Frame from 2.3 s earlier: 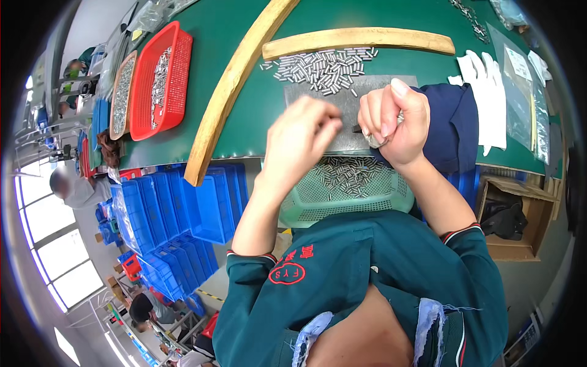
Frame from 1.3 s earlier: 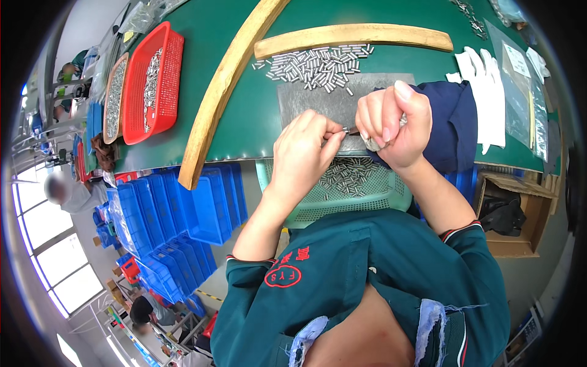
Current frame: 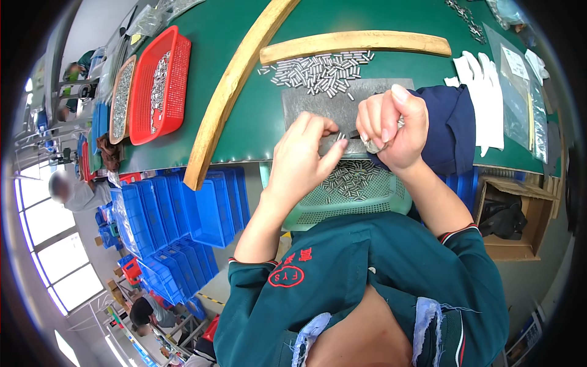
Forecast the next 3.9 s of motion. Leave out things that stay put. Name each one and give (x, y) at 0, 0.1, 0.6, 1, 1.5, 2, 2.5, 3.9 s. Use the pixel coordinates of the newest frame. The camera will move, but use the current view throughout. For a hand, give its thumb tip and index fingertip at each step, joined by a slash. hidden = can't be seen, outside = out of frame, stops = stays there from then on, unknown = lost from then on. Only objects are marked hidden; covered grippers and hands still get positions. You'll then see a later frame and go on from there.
small metal tubes: hidden hidden hidden hidden (338, 120) (343, 133) stops
left hand: (337, 140)/(338, 135) (337, 143)/(333, 137) (338, 144)/(333, 140) (341, 161)/(339, 155) (331, 121)/(327, 117) (337, 138)/(332, 135) (336, 137)/(334, 134) (339, 142)/(333, 137)
right hand: (401, 85)/(394, 137) (398, 85)/(395, 137) (395, 89)/(391, 141) (404, 77)/(401, 126) (400, 79)/(396, 128) (398, 86)/(392, 136) stops

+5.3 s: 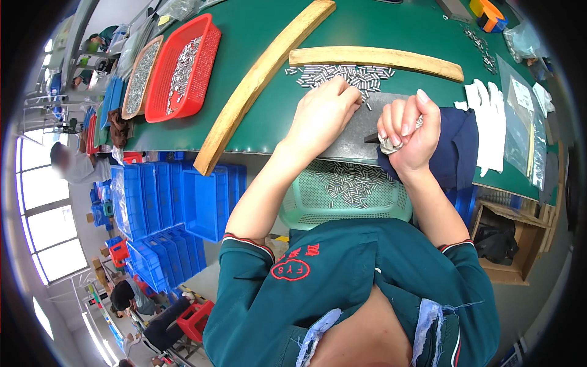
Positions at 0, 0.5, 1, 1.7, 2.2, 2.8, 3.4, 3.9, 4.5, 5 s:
left hand: (355, 107)/(355, 101) (356, 145)/(351, 139) (357, 144)/(351, 140) (356, 146)/(352, 140) (350, 147)/(356, 141) (351, 147)/(346, 144) (352, 149)/(349, 144) (335, 105)/(324, 100) (347, 136)/(342, 130) (354, 145)/(348, 141)

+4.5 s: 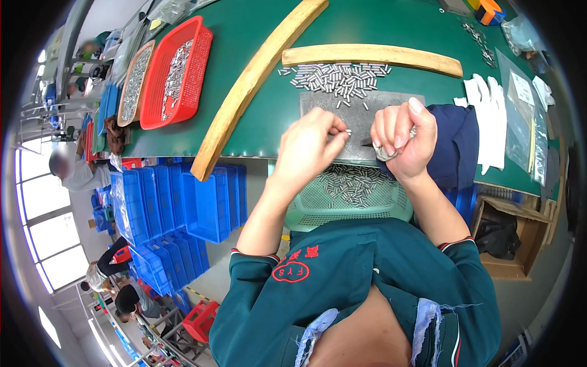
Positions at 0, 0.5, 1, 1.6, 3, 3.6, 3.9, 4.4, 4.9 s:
small metal tubes: (349, 132) (357, 140) (357, 140) hidden (356, 148) hidden hidden hidden hidden
small metal tubes: hidden hidden hidden hidden hidden (344, 107) (355, 136) (358, 139) (358, 140)
left hand: (344, 136)/(338, 130) (351, 145)/(345, 141) (352, 145)/(346, 140) (352, 150)/(350, 145) (351, 151)/(346, 148) (340, 111)/(337, 107) (348, 139)/(345, 133) (351, 144)/(344, 140) (352, 144)/(347, 141)

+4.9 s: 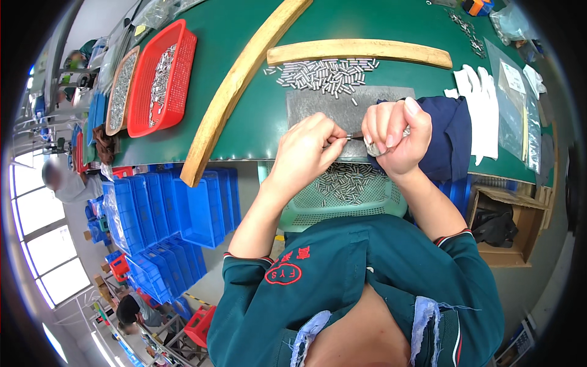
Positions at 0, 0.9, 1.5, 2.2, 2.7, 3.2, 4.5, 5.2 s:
left hand: (342, 141)/(337, 138) (343, 141)/(343, 135) (342, 142)/(343, 137) (339, 141)/(340, 135) (339, 143)/(336, 139) (340, 142)/(339, 137) (349, 110)/(342, 101) (334, 115)/(330, 108)
right hand: (408, 100)/(397, 144) (410, 96)/(398, 141) (412, 99)/(400, 142) (410, 87)/(401, 129) (404, 91)/(399, 136) (406, 94)/(398, 138) unknown

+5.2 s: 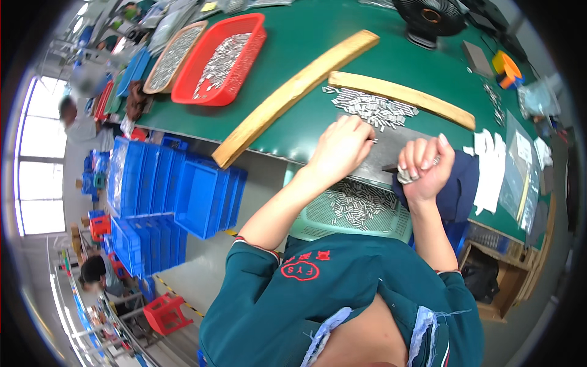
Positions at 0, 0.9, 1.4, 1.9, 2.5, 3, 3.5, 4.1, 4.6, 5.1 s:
small metal tubes: (374, 140) (377, 167) (376, 167) (375, 168) (374, 169) (374, 169) (376, 169) hidden hidden hidden
left hand: (370, 145)/(368, 138) (370, 169)/(367, 164) (371, 169)/(368, 164) (370, 168)/(373, 164) (368, 170)/(365, 166) (368, 172)/(365, 168) (370, 172)/(366, 168) (375, 129)/(364, 118) (367, 148)/(364, 140) (365, 133)/(365, 128)
right hand: (443, 135)/(431, 167) (433, 145)/(416, 179) (440, 142)/(422, 175) (442, 139)/(426, 171) (435, 140)/(422, 175) (432, 140)/(420, 175) (419, 147)/(407, 181) (444, 134)/(423, 166) (452, 138)/(425, 172) (439, 136)/(423, 171)

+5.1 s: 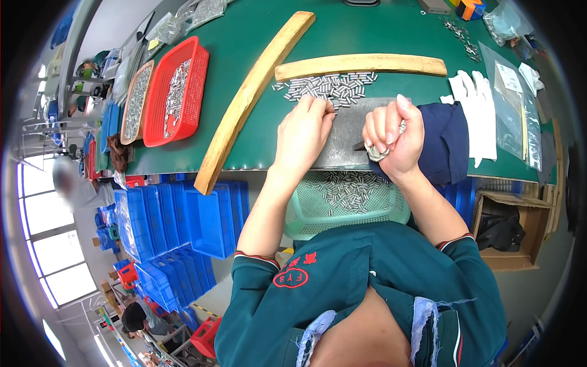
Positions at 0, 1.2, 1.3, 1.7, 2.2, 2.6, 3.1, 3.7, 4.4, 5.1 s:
small metal tubes: (334, 112) (351, 146) (351, 146) (354, 144) (351, 147) (348, 150) (350, 151) (353, 163) hidden hidden
left hand: (329, 117)/(327, 112) (346, 150)/(341, 146) (346, 150)/(341, 145) (347, 147)/(342, 143) (343, 152)/(345, 148) (343, 155)/(338, 152) (343, 156)/(339, 152) (346, 164)/(342, 160) (341, 141)/(337, 136) (343, 152)/(338, 147)
right hand: (403, 96)/(397, 140) (409, 101)/(401, 143) (410, 101)/(402, 143) (388, 107)/(385, 149) (401, 96)/(394, 137) (398, 98)/(395, 143) (400, 103)/(393, 147) (392, 102)/(389, 145) (398, 99)/(394, 139) (388, 111)/(385, 152)

